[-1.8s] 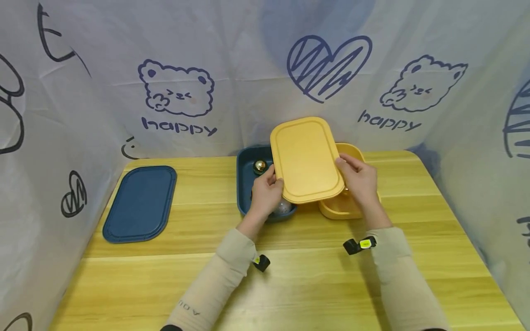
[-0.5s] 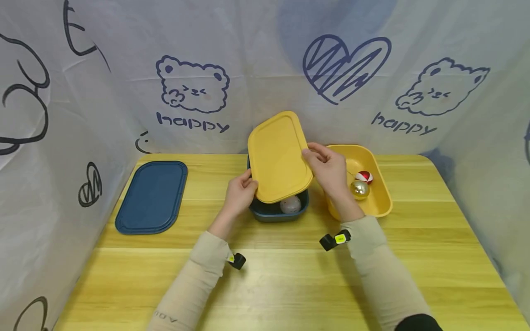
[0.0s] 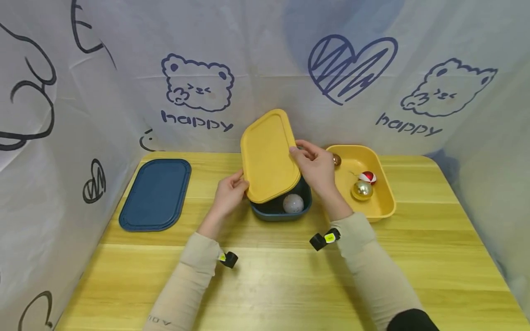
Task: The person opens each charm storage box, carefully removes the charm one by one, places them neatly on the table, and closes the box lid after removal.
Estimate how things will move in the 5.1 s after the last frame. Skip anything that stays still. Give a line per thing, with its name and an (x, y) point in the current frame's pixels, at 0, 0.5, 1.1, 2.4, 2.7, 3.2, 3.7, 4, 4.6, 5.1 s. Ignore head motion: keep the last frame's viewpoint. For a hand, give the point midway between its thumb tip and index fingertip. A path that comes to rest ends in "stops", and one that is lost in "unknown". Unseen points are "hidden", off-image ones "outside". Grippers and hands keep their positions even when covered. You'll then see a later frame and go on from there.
yellow box lid: (270, 156) (259, 159) (251, 165) (247, 173) (247, 174) (246, 176) (246, 174) (244, 173) (242, 173) (237, 174)
left hand: (245, 174) (238, 177) (232, 184) (231, 190) (231, 192) (232, 193) (244, 187) (255, 190) (254, 193) (242, 194)
right hand: (289, 146) (274, 148) (264, 154) (257, 160) (257, 161) (253, 163) (255, 162) (254, 161) (250, 163) (240, 163)

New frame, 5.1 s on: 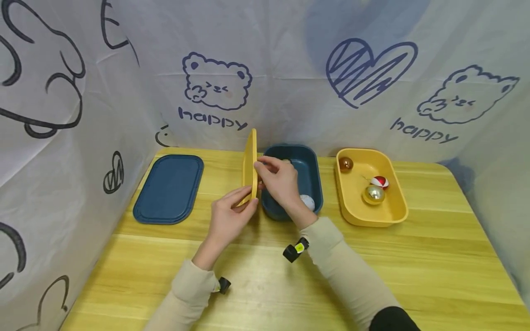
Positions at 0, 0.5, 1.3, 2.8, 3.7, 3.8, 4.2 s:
yellow box lid: (251, 172) (247, 171) (232, 175) (218, 185) (220, 191) stops
left hand: (255, 192) (247, 193) (222, 193) (192, 201) (193, 211) stops
right hand: (254, 161) (247, 162) (241, 180) (243, 202) (245, 209) stops

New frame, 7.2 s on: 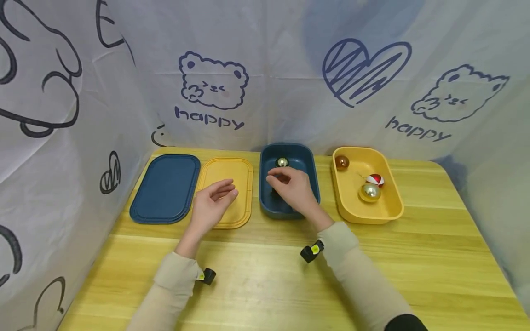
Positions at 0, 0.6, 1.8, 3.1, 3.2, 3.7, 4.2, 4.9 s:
left hand: (236, 185) (261, 185) (263, 189) stops
right hand: (265, 176) (279, 164) (286, 160) (281, 164) (281, 163) (280, 161) (281, 160) (286, 172)

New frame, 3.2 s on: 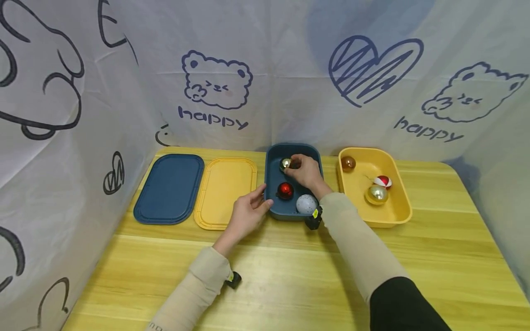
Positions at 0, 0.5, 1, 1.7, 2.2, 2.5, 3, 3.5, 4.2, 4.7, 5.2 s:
shiny gold ball ornament: (286, 165) (287, 163) (286, 160) (292, 174) (289, 195) (288, 209) (286, 224) (284, 234) (283, 242) stops
right hand: (286, 163) (285, 162) (285, 161) (291, 174) (288, 195) (286, 209) (285, 223) (284, 232) (283, 239) stops

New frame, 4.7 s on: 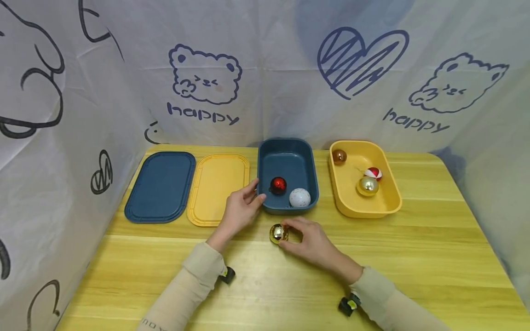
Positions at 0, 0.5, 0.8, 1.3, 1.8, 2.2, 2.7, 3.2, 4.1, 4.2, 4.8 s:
right hand: (277, 231) (278, 231) (278, 230) (284, 210) (284, 186) (281, 180) (278, 177) (277, 177) (275, 182) stops

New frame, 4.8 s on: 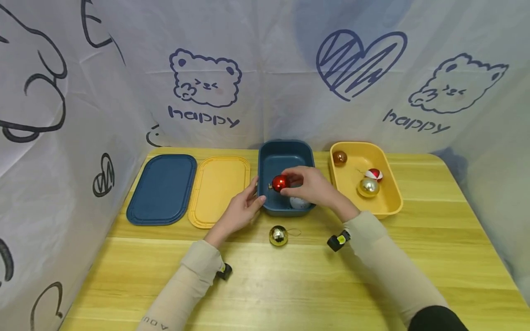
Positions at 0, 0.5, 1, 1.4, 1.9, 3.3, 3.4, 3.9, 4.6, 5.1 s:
shiny red ball ornament: (281, 184) (293, 199) (310, 224) (315, 236) (319, 239) (304, 227) stops
right hand: (278, 183) (290, 198) (307, 222) (312, 233) (316, 235) (300, 190) (299, 190) (294, 191) (291, 193) (288, 192)

